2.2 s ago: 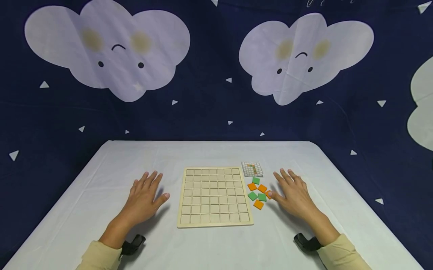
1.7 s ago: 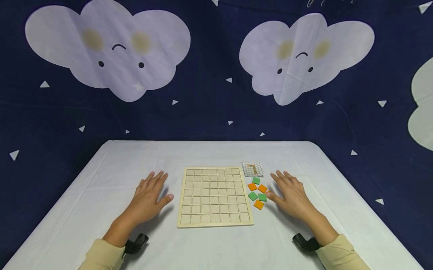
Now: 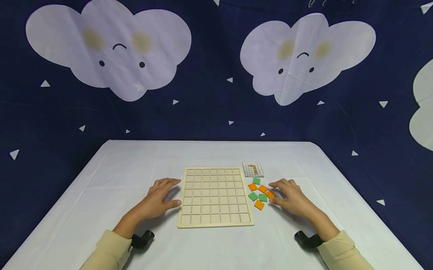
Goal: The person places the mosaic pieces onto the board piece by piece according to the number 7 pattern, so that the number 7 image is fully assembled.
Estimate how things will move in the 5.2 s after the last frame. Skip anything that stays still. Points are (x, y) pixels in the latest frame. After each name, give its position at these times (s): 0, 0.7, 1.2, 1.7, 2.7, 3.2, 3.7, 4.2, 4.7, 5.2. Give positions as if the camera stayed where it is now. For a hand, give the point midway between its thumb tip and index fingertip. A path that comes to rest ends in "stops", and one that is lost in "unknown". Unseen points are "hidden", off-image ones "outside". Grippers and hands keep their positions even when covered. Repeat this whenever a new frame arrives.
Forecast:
orange square tile: (270, 195) (270, 195) (271, 195) (270, 195) (271, 197) (271, 197) (271, 197) (270, 196) (263, 191) (255, 187)
right hand: (270, 193) (270, 195) (271, 195) (271, 195) (272, 198) (273, 198) (272, 198) (272, 198) (265, 192) (257, 189)

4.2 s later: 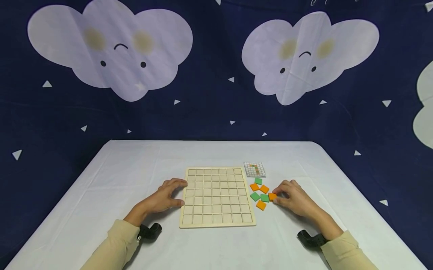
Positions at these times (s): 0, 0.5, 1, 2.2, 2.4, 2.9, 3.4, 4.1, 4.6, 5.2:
orange square tile: (272, 197) (265, 191) (257, 187) (236, 184) (233, 183) (224, 180) (220, 175) (216, 173) (211, 173) (208, 173)
right hand: (274, 198) (267, 193) (259, 189) (238, 186) (235, 185) (227, 180) (221, 177) (217, 174) (213, 174) (210, 174)

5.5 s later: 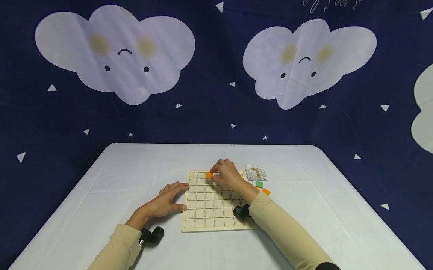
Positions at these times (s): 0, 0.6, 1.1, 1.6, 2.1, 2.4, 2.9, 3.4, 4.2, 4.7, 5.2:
right hand: (210, 176) (210, 179) (210, 182) (210, 183) (210, 182) (210, 183) (209, 180) (212, 177) (229, 177) (243, 180) (257, 185)

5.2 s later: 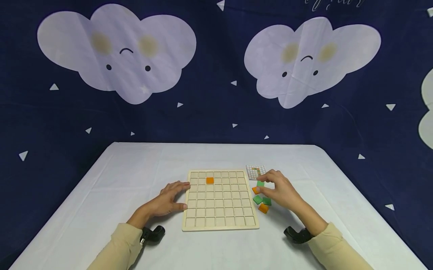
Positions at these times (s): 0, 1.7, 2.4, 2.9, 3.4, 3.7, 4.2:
right hand: (258, 185) (272, 201) (271, 203) (270, 203) (271, 203) (270, 202) (268, 199)

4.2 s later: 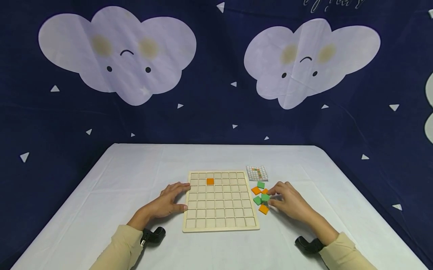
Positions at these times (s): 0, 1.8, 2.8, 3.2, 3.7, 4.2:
green square tile: (265, 198) (246, 183) (237, 180) (235, 180) (232, 180) (227, 180)
right hand: (269, 199) (250, 184) (240, 181) (238, 181) (235, 181) (231, 181)

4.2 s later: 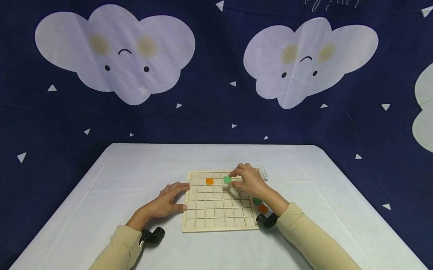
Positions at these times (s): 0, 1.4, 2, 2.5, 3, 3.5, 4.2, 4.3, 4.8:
green square tile: (227, 180) (219, 179) (217, 178) (217, 179) stops
right hand: (230, 181) (222, 180) stops

